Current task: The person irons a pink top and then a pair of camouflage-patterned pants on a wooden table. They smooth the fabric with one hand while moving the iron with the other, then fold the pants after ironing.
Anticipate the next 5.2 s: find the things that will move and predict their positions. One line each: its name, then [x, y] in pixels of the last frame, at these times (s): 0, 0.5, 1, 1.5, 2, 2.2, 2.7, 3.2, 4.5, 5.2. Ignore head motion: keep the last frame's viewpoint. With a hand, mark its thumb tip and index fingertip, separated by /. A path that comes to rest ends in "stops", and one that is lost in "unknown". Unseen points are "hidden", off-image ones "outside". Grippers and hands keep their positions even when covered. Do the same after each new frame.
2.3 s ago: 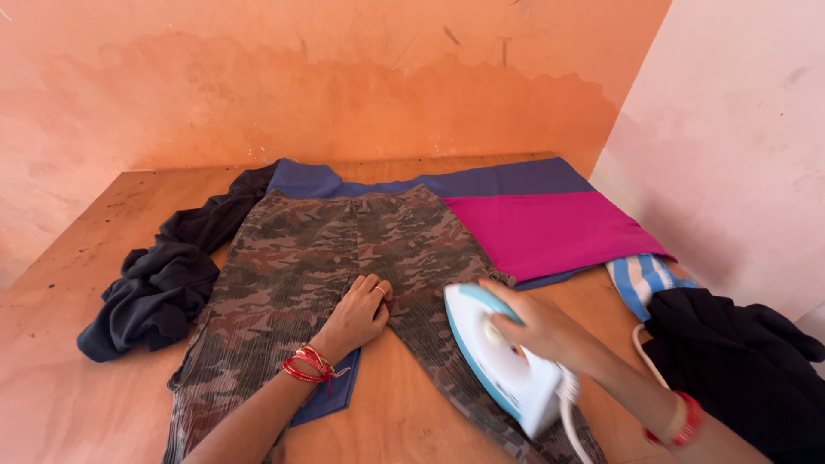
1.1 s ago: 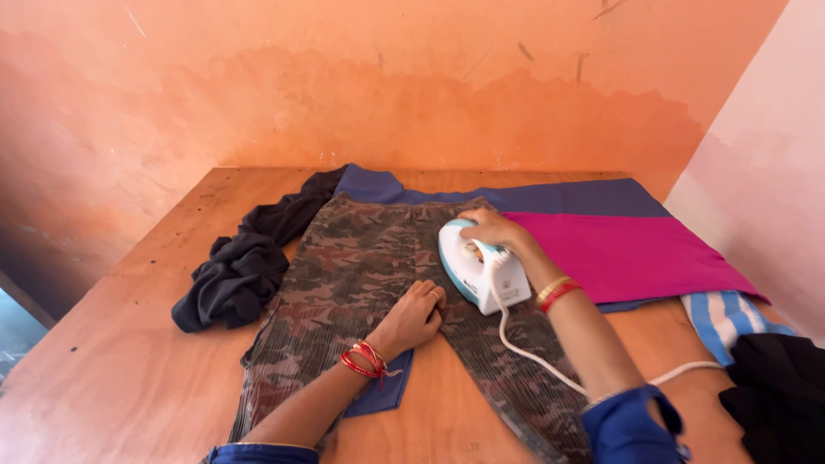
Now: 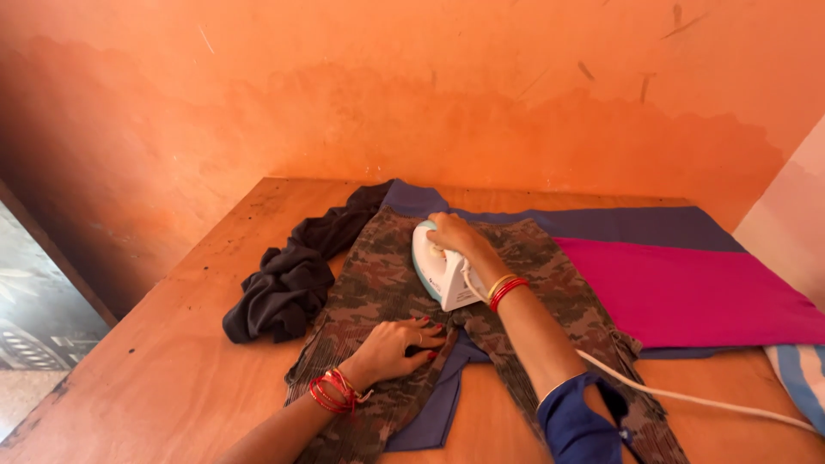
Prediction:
white and teal iron: [443, 267] [489, 281] [472, 293] [412, 259] [434, 265] [438, 271] [445, 255] [501, 303] [513, 302] [490, 298]
left hand: [427, 356]/[441, 340] [418, 341]/[424, 332] [399, 324]/[384, 287] [401, 328]/[370, 289] [400, 328]/[375, 286] [401, 328]/[396, 289] [401, 325]/[396, 289] [399, 321]/[394, 288] [413, 334]/[414, 298] [400, 319]/[382, 286]
right hand: [431, 235]/[432, 217] [477, 248]/[477, 229] [448, 262]/[446, 239] [404, 233]/[406, 219] [425, 239]/[424, 220] [428, 245]/[427, 223] [440, 231]/[440, 212] [480, 277]/[472, 255] [495, 273]/[491, 246] [474, 283]/[456, 255]

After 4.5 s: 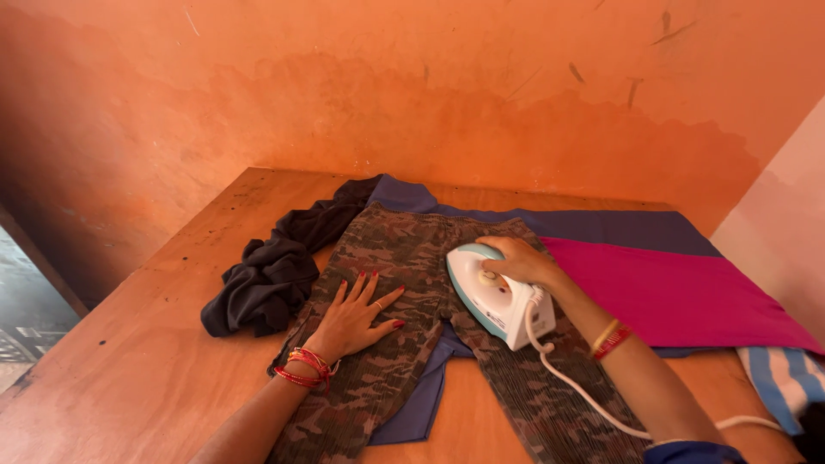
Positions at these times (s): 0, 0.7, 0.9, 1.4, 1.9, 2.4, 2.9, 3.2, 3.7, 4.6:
white and teal iron: [498, 295] [476, 290] [478, 277] [471, 282] [449, 259] [503, 288] [511, 294] [489, 271] [548, 358] [517, 432]
left hand: [398, 324]/[401, 288] [386, 309]/[369, 276] [384, 308]/[364, 275] [383, 306]/[365, 273] [387, 309]/[382, 277] [389, 311]/[382, 278] [388, 309]/[381, 277] [387, 309]/[380, 278] [390, 311]/[383, 278] [291, 359]/[293, 332]
right hand: [481, 266]/[478, 240] [460, 275]/[443, 247] [466, 257]/[456, 234] [453, 263]/[439, 235] [443, 235]/[444, 215] [488, 258]/[485, 237] [493, 265]/[492, 238] [483, 244]/[484, 220] [531, 324]/[518, 283] [497, 404]/[473, 340]

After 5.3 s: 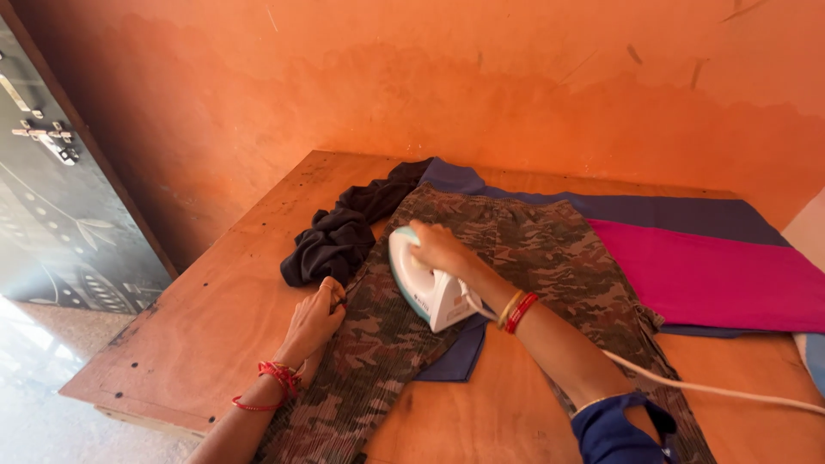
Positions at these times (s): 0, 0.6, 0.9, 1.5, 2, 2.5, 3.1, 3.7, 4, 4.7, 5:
white and teal iron: [428, 280] [449, 304] [448, 301] [661, 333] [743, 306] [768, 312] [758, 309] [767, 305] [751, 307] [744, 307] [738, 302]
camouflage pants: [496, 264] [496, 264] [496, 264] [496, 276] [596, 300] [582, 314] [605, 313] [616, 318] [606, 338] [623, 323] [634, 313]
left hand: [340, 306]/[335, 296] [339, 306]/[335, 297] [340, 306]/[332, 293] [357, 292]/[341, 285] [566, 222]/[560, 210] [662, 298]/[648, 298] [536, 359]/[528, 327] [694, 449]/[728, 430] [596, 315]/[606, 315] [512, 281]/[528, 284] [505, 292]/[522, 287]
right hand: [412, 249]/[409, 239] [432, 273]/[431, 246] [431, 270]/[432, 249] [656, 297]/[654, 260] [764, 284]/[775, 258] [786, 290]/[804, 263] [778, 288]/[788, 259] [792, 288]/[810, 261] [768, 290]/[783, 260] [763, 288]/[771, 259] [754, 285]/[758, 249]

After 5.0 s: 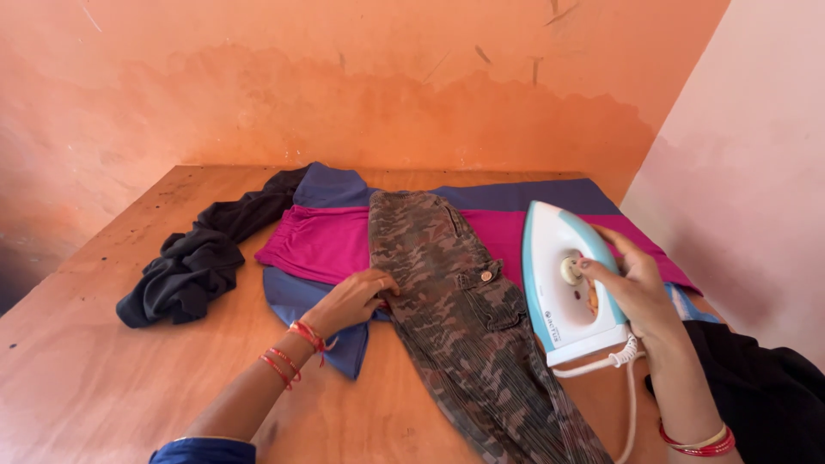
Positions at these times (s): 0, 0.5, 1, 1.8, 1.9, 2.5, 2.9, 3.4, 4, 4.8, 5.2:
white and teal iron: [571, 284] [446, 289] [430, 237] [412, 266] [403, 256] [412, 265] [393, 249] [414, 280] [505, 383] [584, 348] [540, 366]
camouflage pants: [462, 316] [366, 294] stops
left hand: [378, 302]/[393, 295] [368, 304]/[379, 296] [366, 306]/[376, 298] [366, 303]/[373, 295] [365, 302]/[372, 296] [368, 295]/[372, 292] [371, 295]/[372, 292] [369, 296]/[366, 294] [369, 296]/[361, 296] [422, 351]/[425, 336] outside/[512, 452]
right hand: [579, 267]/[583, 232] [423, 260]/[426, 242] [424, 210]/[429, 207] [392, 240]/[393, 228] [388, 230]/[391, 223] [393, 246]/[389, 226] [382, 224]/[387, 216] [396, 252]/[403, 242] [478, 348]/[476, 329] [559, 313]/[569, 286] [517, 331]/[516, 302]

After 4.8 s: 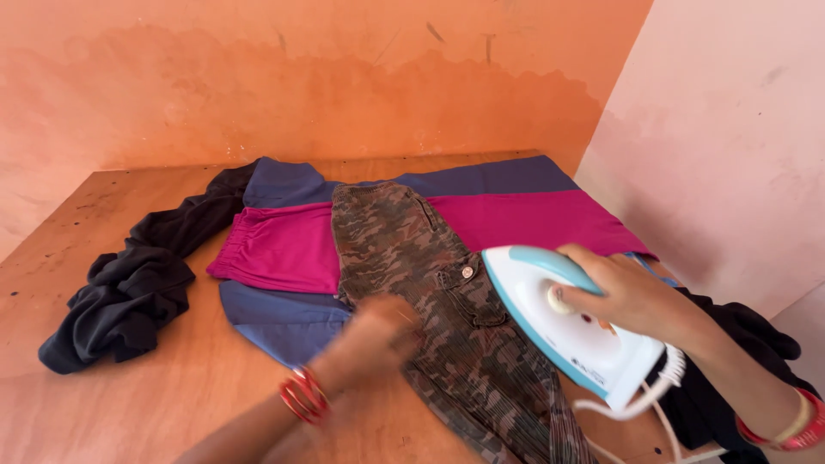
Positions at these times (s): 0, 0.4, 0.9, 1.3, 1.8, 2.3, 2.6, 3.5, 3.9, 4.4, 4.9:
white and teal iron: [574, 322] [538, 350] [435, 329] [485, 384] [534, 270] [589, 246] [583, 251] [588, 262] stops
camouflage pants: [445, 309] [445, 309] [445, 309] [445, 309] [445, 309] [445, 309] [445, 309] [425, 296] [429, 325] [430, 323] [330, 306]
left hand: [409, 345]/[410, 329] [503, 455]/[514, 434] [453, 436]/[463, 426] [374, 270]/[365, 252] [363, 267]/[348, 246] [360, 267]/[345, 249] [359, 267]/[346, 250] [355, 266]/[343, 252] [345, 255]/[351, 201] [308, 206]/[328, 187] [172, 120]/[197, 112]
right hand: [550, 292]/[553, 262] [511, 316]/[504, 285] [411, 299]/[416, 285] [452, 354]/[457, 334] [543, 263]/[541, 239] [600, 240]/[609, 235] [594, 249]/[609, 247] [428, 225]/[443, 220] [381, 258]/[354, 220] [419, 313]/[414, 261] [446, 408]/[434, 344]

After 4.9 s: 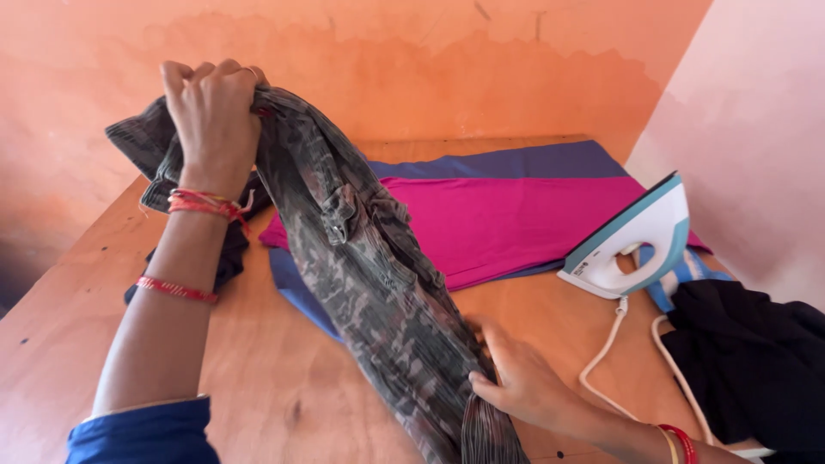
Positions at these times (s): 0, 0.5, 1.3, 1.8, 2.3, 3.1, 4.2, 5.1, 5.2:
camouflage pants: [367, 264] [339, 281] [232, 54] [269, 265] [250, 262] [270, 264] [317, 274] [324, 263] [324, 264]
left hand: [237, 100]/[257, 94] [237, 126]/[255, 118] [19, 29]/[31, 7] [154, 322]/[179, 288] [163, 333]/[171, 309] [241, 325]/[263, 290] [306, 275]/[312, 277] [318, 225]/[319, 219] [317, 230]/[317, 219]
right hand: [473, 379]/[465, 319] [419, 382]/[435, 309] [551, 113]/[547, 85] [483, 211]/[478, 199] [412, 204]/[403, 195] [499, 221]/[517, 208] [465, 219]/[470, 216] [472, 205]/[475, 205] [471, 206]/[475, 207]

